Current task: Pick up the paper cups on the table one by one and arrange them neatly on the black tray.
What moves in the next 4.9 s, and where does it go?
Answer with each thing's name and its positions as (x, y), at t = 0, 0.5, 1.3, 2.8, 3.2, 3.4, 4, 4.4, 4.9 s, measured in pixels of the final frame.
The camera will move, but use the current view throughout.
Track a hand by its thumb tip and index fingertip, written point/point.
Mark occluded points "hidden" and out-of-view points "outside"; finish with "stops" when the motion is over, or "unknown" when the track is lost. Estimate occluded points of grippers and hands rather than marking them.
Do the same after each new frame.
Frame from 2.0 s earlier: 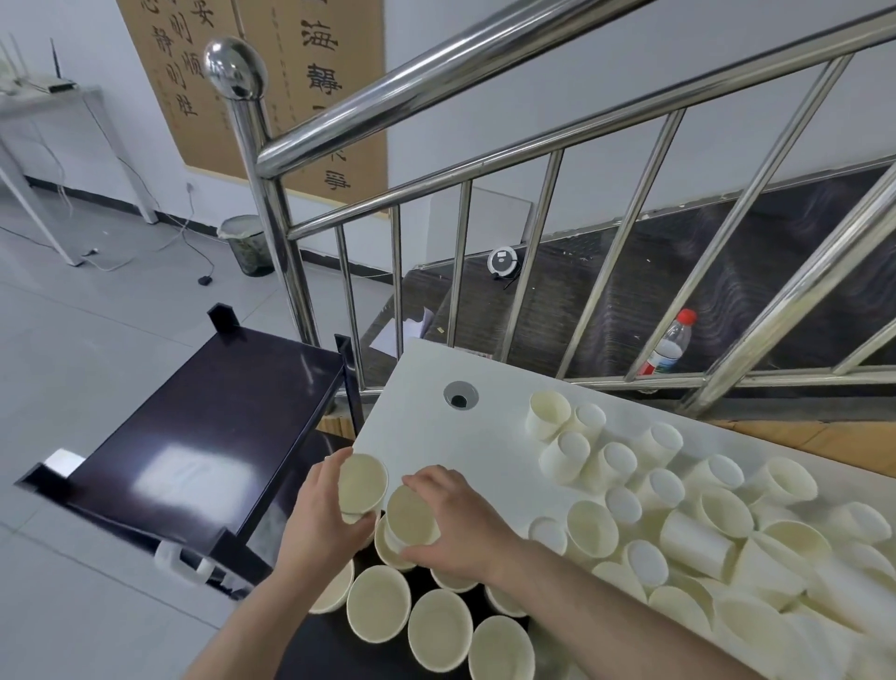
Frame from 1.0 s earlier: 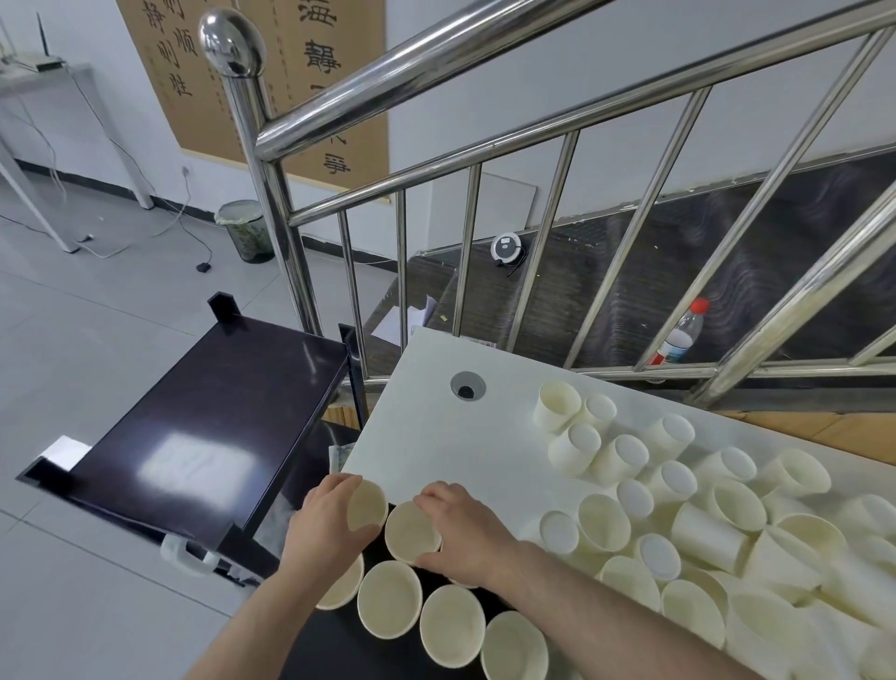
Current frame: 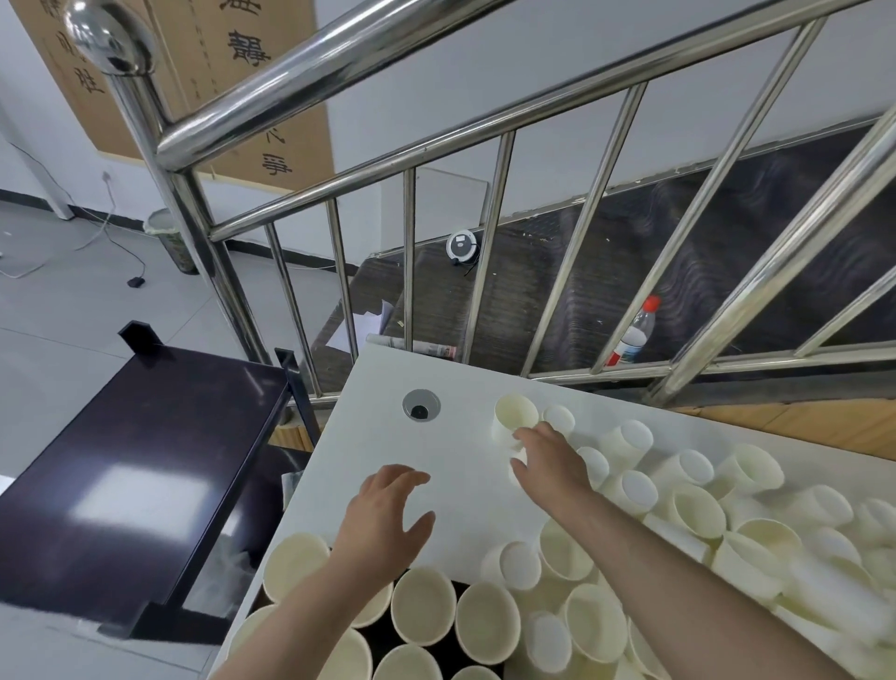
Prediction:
white paper cup: (514, 418) (511, 423) (423, 499) (428, 496) (428, 496) (428, 496) (418, 500) (386, 510) (374, 572)
white paper cup: (521, 463) (521, 463) (521, 463) (460, 468) (452, 486) (471, 483) (471, 499) (455, 502) (451, 566)
left hand: (431, 508)/(427, 470) (430, 505)/(426, 468) (429, 526)/(409, 452) (462, 502)/(432, 432) (461, 510)/(450, 440) (452, 511)/(438, 441) (425, 515)/(419, 461) (397, 528)/(388, 468) (395, 595)/(381, 513)
right hand: (514, 453)/(516, 435) (525, 432)/(519, 438) (455, 514)/(440, 497) (483, 450)/(476, 442) (459, 470)/(454, 457) (496, 475)/(478, 460) (470, 527)/(462, 465) (457, 528)/(444, 462) (441, 605)/(437, 516)

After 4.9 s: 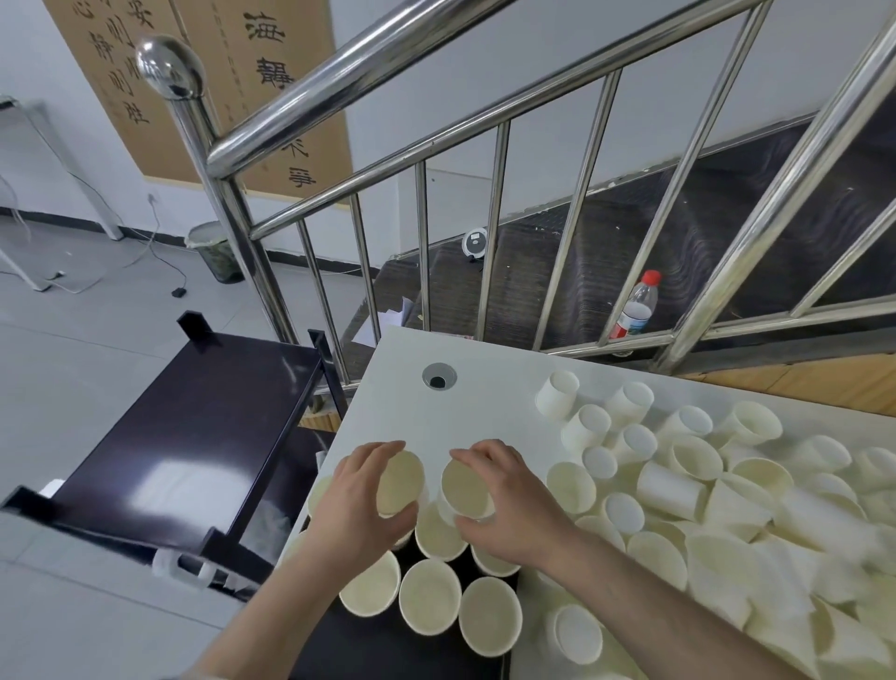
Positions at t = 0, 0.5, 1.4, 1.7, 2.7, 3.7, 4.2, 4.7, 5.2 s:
white paper cup: (399, 482) (452, 520) (451, 527) stops
white paper cup: (465, 489) (504, 524) (495, 542) stops
white paper cup: (557, 394) (557, 394) (557, 394) (557, 394) (549, 395) (493, 429) (497, 437) stops
white paper cup: (585, 428) (585, 428) (585, 428) (585, 428) hidden (578, 426) (558, 400) (526, 410) (537, 423)
left hand: (417, 501)/(404, 438) (466, 539)/(462, 469) (465, 532)/(467, 479) (483, 477)/(483, 436) (504, 428)/(500, 393) (491, 443)/(494, 392) (506, 461)/(493, 405) (544, 423)/(518, 374) (529, 444)/(507, 384)
right hand: (456, 509)/(451, 442) (493, 541)/(489, 474) (494, 545)/(500, 499) (531, 477)/(534, 445) (561, 393)/(543, 373) (578, 419)/(575, 392) (566, 386)/(571, 371) (548, 393)/(537, 407) (559, 415)/(540, 406)

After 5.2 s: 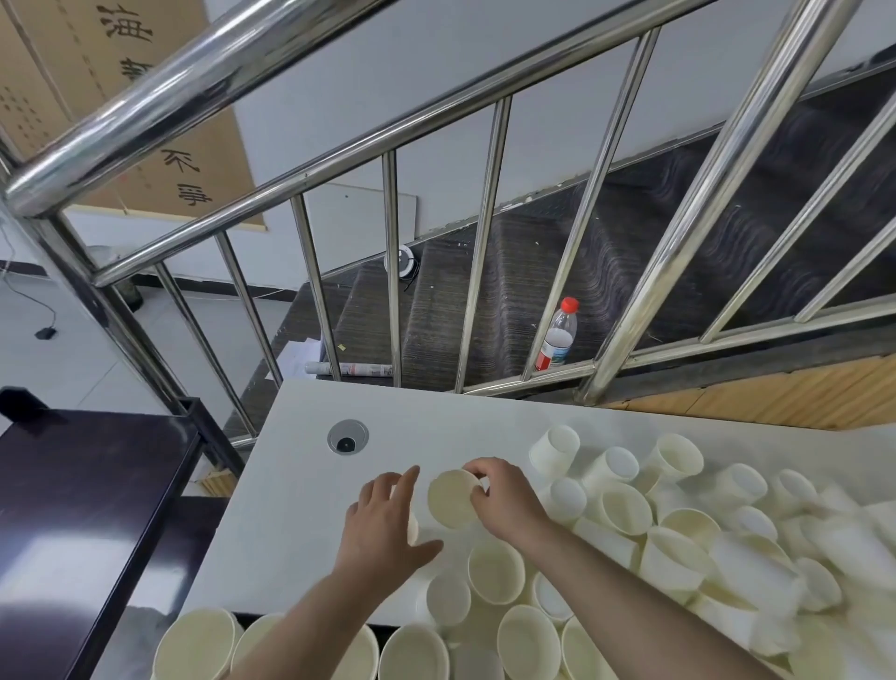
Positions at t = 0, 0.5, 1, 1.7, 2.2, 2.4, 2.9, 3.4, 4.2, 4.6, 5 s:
white paper cup: (410, 529) (403, 529) (376, 533) outside outside outside outside outside stops
white paper cup: (455, 498) (455, 512) (440, 511) outside outside outside outside outside stops
left hand: (445, 532)/(417, 458) (402, 547)/(402, 488) (385, 551)/(372, 481) outside outside outside outside outside outside/(502, 670) (451, 654)/(452, 591) (419, 606)/(418, 552)
right hand: (478, 486)/(457, 476) (443, 519)/(455, 470) (430, 534)/(423, 466) outside outside outside outside outside outside/(541, 663) (501, 635)/(461, 580) (462, 603)/(430, 579)

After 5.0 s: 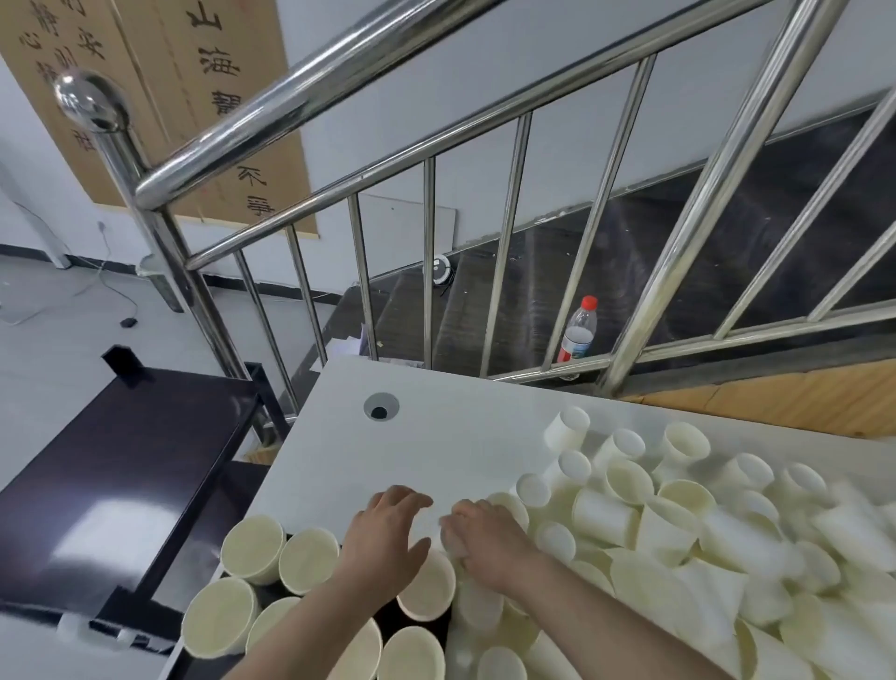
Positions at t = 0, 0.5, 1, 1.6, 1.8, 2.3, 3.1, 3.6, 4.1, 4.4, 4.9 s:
white paper cup: (451, 536) (471, 493) (448, 491) (432, 504) (409, 523) (347, 623) (349, 669) outside stops
white paper cup: (508, 512) (508, 512) (506, 516) (497, 511) (491, 518) (425, 643) (409, 664) stops
white paper cup: (479, 604) (479, 604) (479, 604) (479, 604) (479, 604) (479, 604) (479, 604) (479, 604) (479, 604) (486, 578) (489, 541)
left hand: (432, 526)/(434, 486) (469, 532)/(439, 453) (457, 508)/(443, 439) (442, 526)/(428, 449) (424, 542)/(402, 461) (366, 652)/(357, 545) (360, 678)/(367, 589) (394, 617)/(395, 563) (451, 582)/(457, 532) (447, 573)/(452, 524) (488, 583)/(463, 492)
right hand: (470, 539)/(444, 519) (495, 483)/(496, 460) (499, 521)/(501, 470) (495, 527)/(480, 470) (487, 538)/(473, 474) outside/(395, 589) outside/(407, 636) (470, 617)/(458, 560) (483, 620)/(473, 578) (478, 594)/(470, 538) (513, 527)/(509, 496)

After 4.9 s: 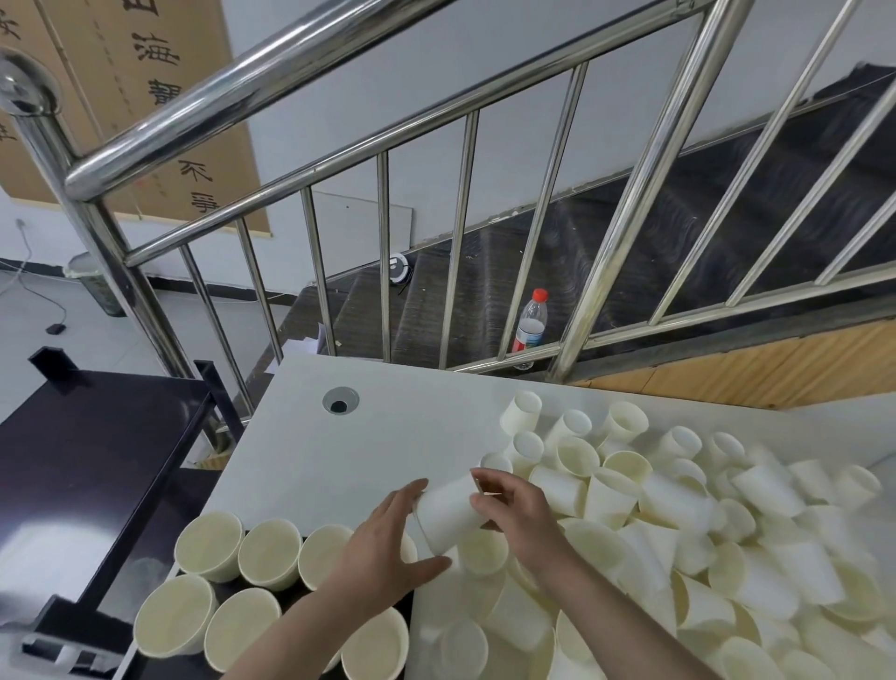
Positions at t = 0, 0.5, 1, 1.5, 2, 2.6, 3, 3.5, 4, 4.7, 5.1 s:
white paper cup: (448, 513) (424, 514) (411, 523) (319, 560) (304, 618) (315, 637) stops
white paper cup: (483, 550) (480, 546) (475, 537) (407, 568) (378, 624) (377, 636) stops
white paper cup: (494, 465) (494, 465) (494, 465) (494, 465) (494, 465) (494, 465) (494, 465) (494, 465) (483, 476) (445, 465) (426, 478)
left hand: (449, 553)/(423, 471) (433, 540)/(425, 466) (419, 553)/(414, 472) (332, 596)/(333, 505) (310, 659)/(313, 559) (326, 664)/(327, 580) (338, 632)/(334, 568) (410, 542)/(408, 497) (425, 511)/(426, 473) (454, 497)/(428, 430) (444, 494)/(429, 433)
right hand: (471, 499)/(466, 472) (481, 572)/(474, 502) (472, 557)/(460, 495) (397, 599)/(380, 522) (365, 665)/(341, 581) (376, 674)/(349, 601) (381, 647)/(369, 577) (463, 531)/(465, 487) (494, 478)/(485, 450) (462, 448)/(455, 427) (499, 508)/(504, 469)

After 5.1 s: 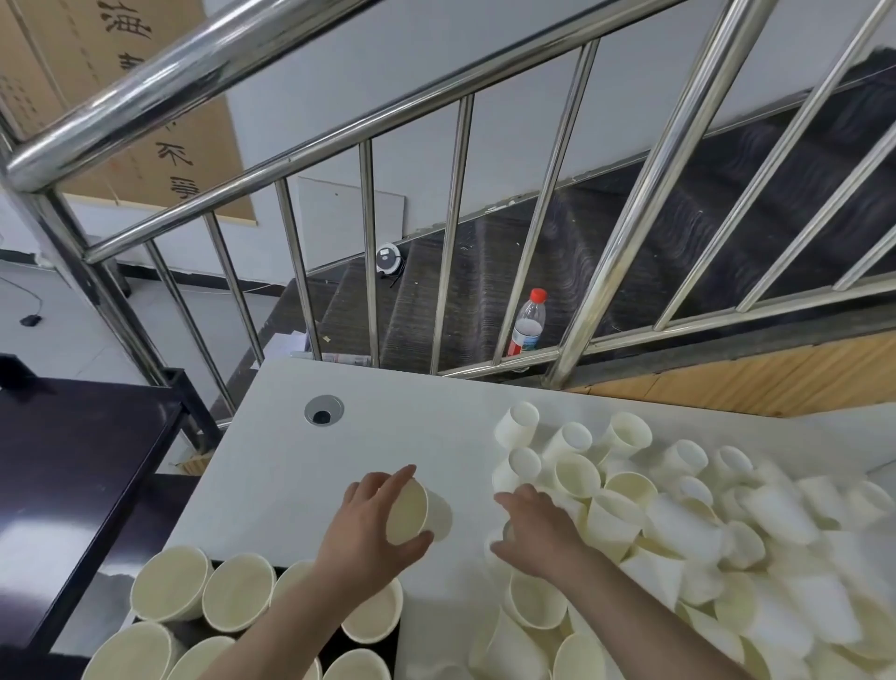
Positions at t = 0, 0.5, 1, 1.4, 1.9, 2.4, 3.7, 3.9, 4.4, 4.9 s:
white paper cup: (412, 512) (409, 519) (399, 513) (396, 516) (371, 513) (371, 513) (342, 549) (275, 563) (158, 569) (182, 577)
white paper cup: (504, 540) (490, 530) (487, 529) (476, 520) (465, 498) (456, 516) (436, 550) (377, 583) (215, 598) (204, 602)
left hand: (430, 533)/(416, 459) (424, 538)/(413, 464) (408, 528)/(396, 470) (412, 534)/(392, 475) (465, 532)/(443, 461) (448, 544)/(446, 473) (363, 579)/(340, 506) (295, 590)/(270, 517) (170, 586)/(148, 517) (189, 598)/(183, 525)
right hand: (492, 538)/(498, 492) (497, 530)/(494, 488) (487, 536)/(490, 491) (480, 526)/(484, 482) (488, 480)/(470, 472) (478, 509)/(462, 492) (430, 570)/(422, 497) (372, 596)/(365, 515) (223, 608)/(235, 522) (205, 621)/(230, 535)

